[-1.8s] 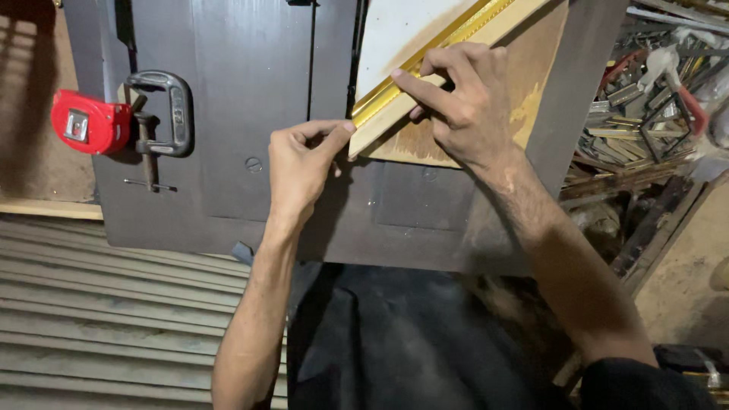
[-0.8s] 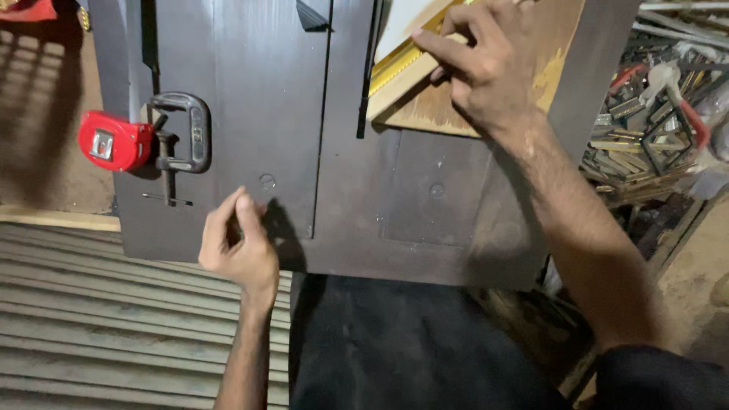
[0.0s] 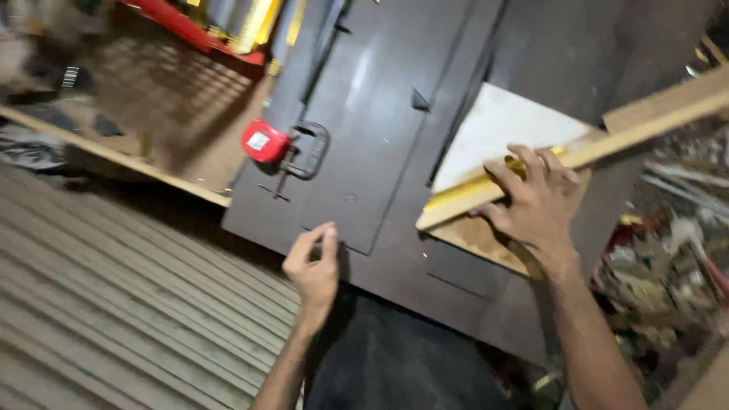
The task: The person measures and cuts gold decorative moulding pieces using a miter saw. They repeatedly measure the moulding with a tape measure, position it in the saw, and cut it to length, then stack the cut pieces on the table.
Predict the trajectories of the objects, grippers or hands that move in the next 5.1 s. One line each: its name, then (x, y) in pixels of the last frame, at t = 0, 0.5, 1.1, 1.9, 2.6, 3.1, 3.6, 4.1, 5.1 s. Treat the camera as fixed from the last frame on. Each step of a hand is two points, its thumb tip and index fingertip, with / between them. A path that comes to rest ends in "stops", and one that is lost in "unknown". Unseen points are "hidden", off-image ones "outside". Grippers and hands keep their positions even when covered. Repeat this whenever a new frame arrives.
gold moulding strip: (490, 179) (314, 213) (122, 200) (210, 156) (223, 125) (270, 145) (290, 172) (279, 162) (307, 187)
red tape measure: (264, 142) (264, 142) (254, 128) (348, 268) (353, 246) (345, 261) (342, 250) (342, 249) (342, 241)
wooden miter sled with diagonal fence: (515, 182) (497, 167) stops
left hand: (330, 229)/(328, 224) (294, 188)/(299, 168) (66, 171)/(116, 165) (206, 102)/(219, 92) (225, 85)/(249, 106) (214, 89)/(249, 113) (250, 123)/(276, 149) (207, 114)/(251, 135) (232, 141)/(265, 170)
right hand: (479, 206)/(487, 167) (345, 244)/(337, 225) (215, 135)/(222, 98) (300, 243)/(311, 223) (312, 227)/(329, 188) (306, 235)/(318, 206) (301, 230)/(321, 189) (297, 229)/(323, 185) (303, 226)/(326, 169)

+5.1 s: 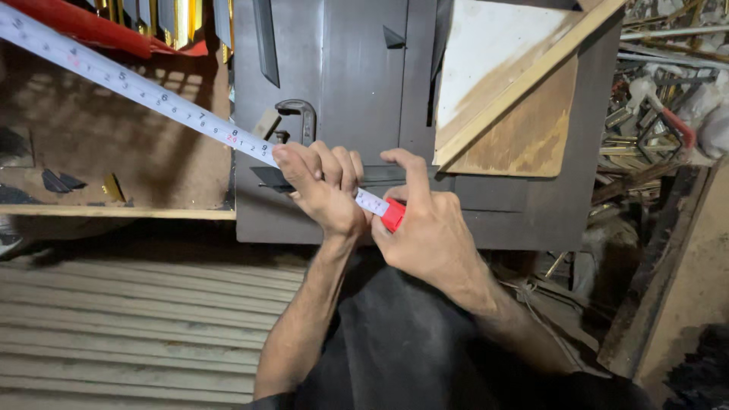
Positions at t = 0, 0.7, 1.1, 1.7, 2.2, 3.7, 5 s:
gold moulding strip: (367, 175) (376, 181) (382, 178) (248, 171) (266, 165) (238, 201) (258, 220)
red tape measure: (394, 215) (393, 211) (392, 207) (482, 241) (473, 249) (501, 276) (525, 282)
left hand: (276, 155)/(314, 173) (293, 164)/(327, 183) (301, 162)/(332, 181) (144, 164)/(169, 130) (149, 158)/(180, 132) (119, 182)/(160, 187) (198, 229)/(147, 179)
right hand: (377, 215)/(388, 151) (374, 219)/(390, 150) (376, 213)/(391, 145) (447, 238)/(454, 204) (450, 250)/(451, 229) (478, 263)/(471, 241) (502, 288)/(491, 254)

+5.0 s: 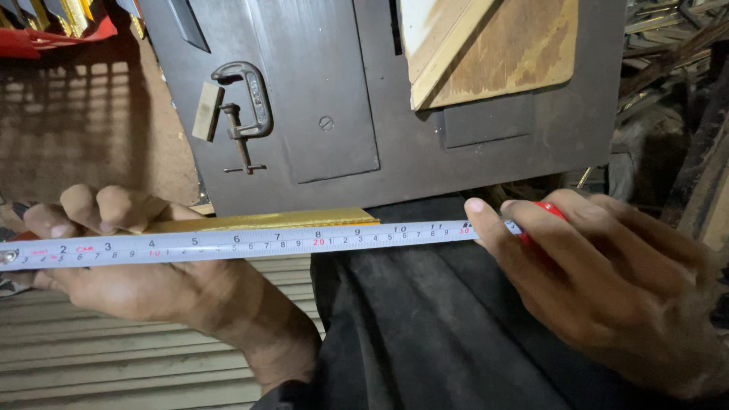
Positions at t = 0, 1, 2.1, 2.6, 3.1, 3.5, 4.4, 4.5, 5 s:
gold moulding strip: (194, 225) (194, 224) (190, 200) (213, 201) (485, 37) outside outside outside outside
red tape measure: (540, 221) (543, 223) (415, 164) (260, 123) (306, 94) stops
wooden miter sled with diagonal fence: (490, 32) (490, 32) (490, 32) (490, 32) (490, 32) (490, 32) outside outside outside
left hand: (107, 261)/(33, 214) (167, 232)/(47, 196) (134, 130)/(106, 140) (175, 175)/(167, 184) (398, 60)/(390, 48) (442, 37)/(434, 30) (406, 43)/(398, 43) (382, 51)/(374, 49) (401, 8)/(390, 7)
right hand: (501, 246)/(479, 210) (499, 241)/(484, 209) (378, 180)/(384, 84) (244, 135)/(243, 42) (507, 26)/(480, 17) (488, 14)/outside outside outside outside

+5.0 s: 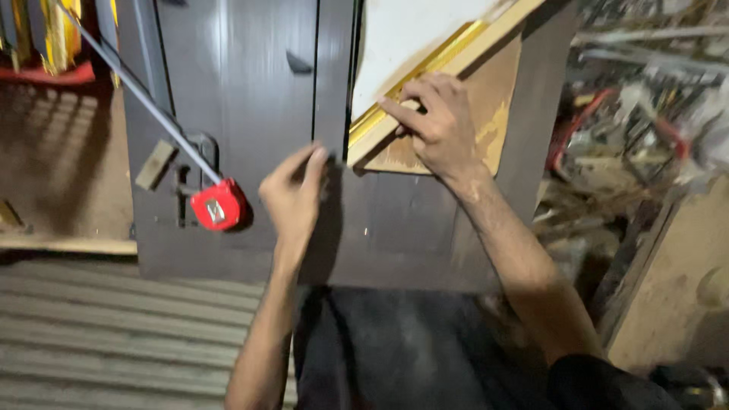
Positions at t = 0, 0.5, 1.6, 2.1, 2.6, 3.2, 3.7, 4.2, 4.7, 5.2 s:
gold moulding strip: (415, 76) (416, 83) (418, 34) (418, 101) (414, 105) (414, 23) (405, 122) (231, 262) (66, 313) outside
red tape measure: (219, 206) (219, 206) (219, 206) (219, 206) (219, 206) (219, 206) (219, 206) (219, 206) (194, 206) (339, 301)
wooden miter sled with diagonal fence: (437, 82) (433, 93) (437, 50) (436, 101) (436, 103) (445, 27) (424, 123) (329, 195) stops
left hand: (319, 157)/(315, 150) (338, 150)/(338, 150) (278, 167)/(281, 161) (334, 160)/(334, 156) (346, 167)/(349, 167) (263, 184)/(267, 175) (275, 194)/(278, 184) (187, 249)/(207, 230) outside/(33, 278) outside
right hand: (400, 109)/(381, 95) (390, 127)/(374, 110) (396, 65)/(374, 58) (399, 142)/(379, 127) (396, 148)/(381, 133) (401, 48)/(384, 30) (408, 146)/(400, 108) (285, 280)/(257, 265) (187, 239)/(165, 192) (303, 298)/(298, 275)

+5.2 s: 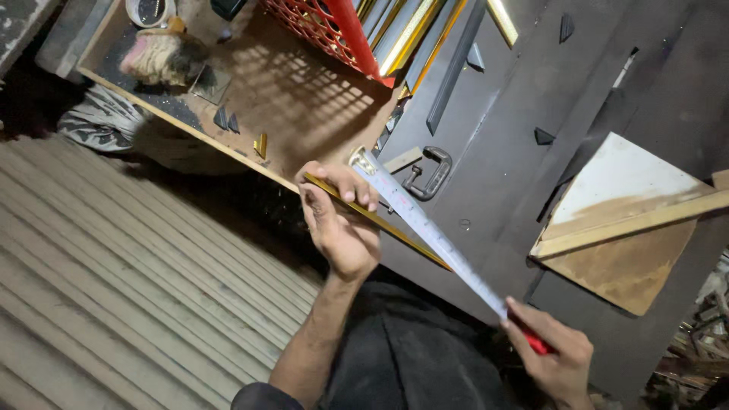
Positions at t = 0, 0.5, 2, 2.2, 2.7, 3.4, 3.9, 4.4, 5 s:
gold moulding strip: (376, 220) (408, 223) (361, 238) (362, 241) (407, 254) (387, 251) (357, 243) (363, 246) (359, 241)
red tape measure: (532, 337) (536, 360) (641, 397) (636, 403) outside outside outside outside outside
left hand: (303, 192)/(324, 175) (350, 185)/(363, 172) (279, 181)/(311, 200) (288, 187)/(314, 202) (411, 227)/(374, 208) (383, 216)/(365, 226) (278, 188)/(304, 211) (290, 190)/(317, 215) (279, 194)/(311, 204)
right hand: (507, 320)/(518, 299) (511, 342)/(516, 321) (610, 376)/(618, 355) (608, 381)/(616, 360) (614, 399)/(613, 379) (615, 409)/(618, 387) (614, 399)/(616, 381) outside/(608, 383) (603, 398)/(608, 370)

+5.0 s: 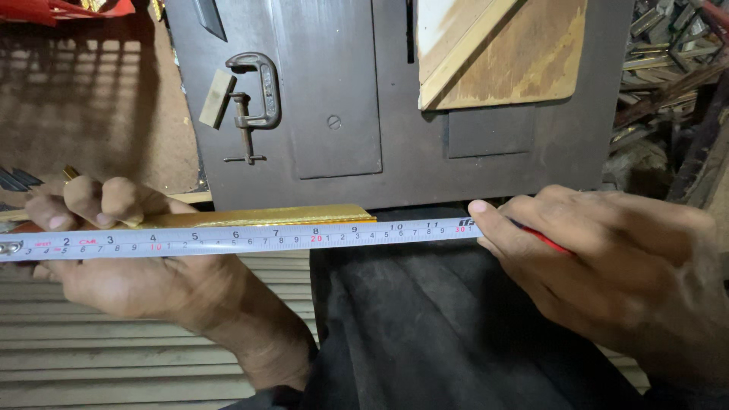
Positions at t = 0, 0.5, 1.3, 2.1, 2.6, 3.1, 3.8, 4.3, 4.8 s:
gold moulding strip: (191, 220) (192, 221) (192, 227) (222, 203) (422, 89) outside outside stops
red tape measure: (540, 237) (540, 237) (545, 231) (341, 146) (281, 147) stops
left hand: (25, 247)/(59, 237) (17, 239)/(72, 244) (37, 249)/(73, 242) (181, 161)/(165, 172) (379, 85)/(364, 76) (441, 53)/(432, 45) (431, 64)/(426, 63) (429, 64)/(425, 67) (428, 67)/(423, 73)
right hand: (476, 245)/(466, 215) (478, 235)/(464, 213) (505, 244)/(490, 218) (334, 159)/(350, 81) (461, 105)/(434, 82) (486, 37)/(477, 4) (480, 44)/(470, 8) (480, 37)/(469, 7) (476, 40)/(468, 7)

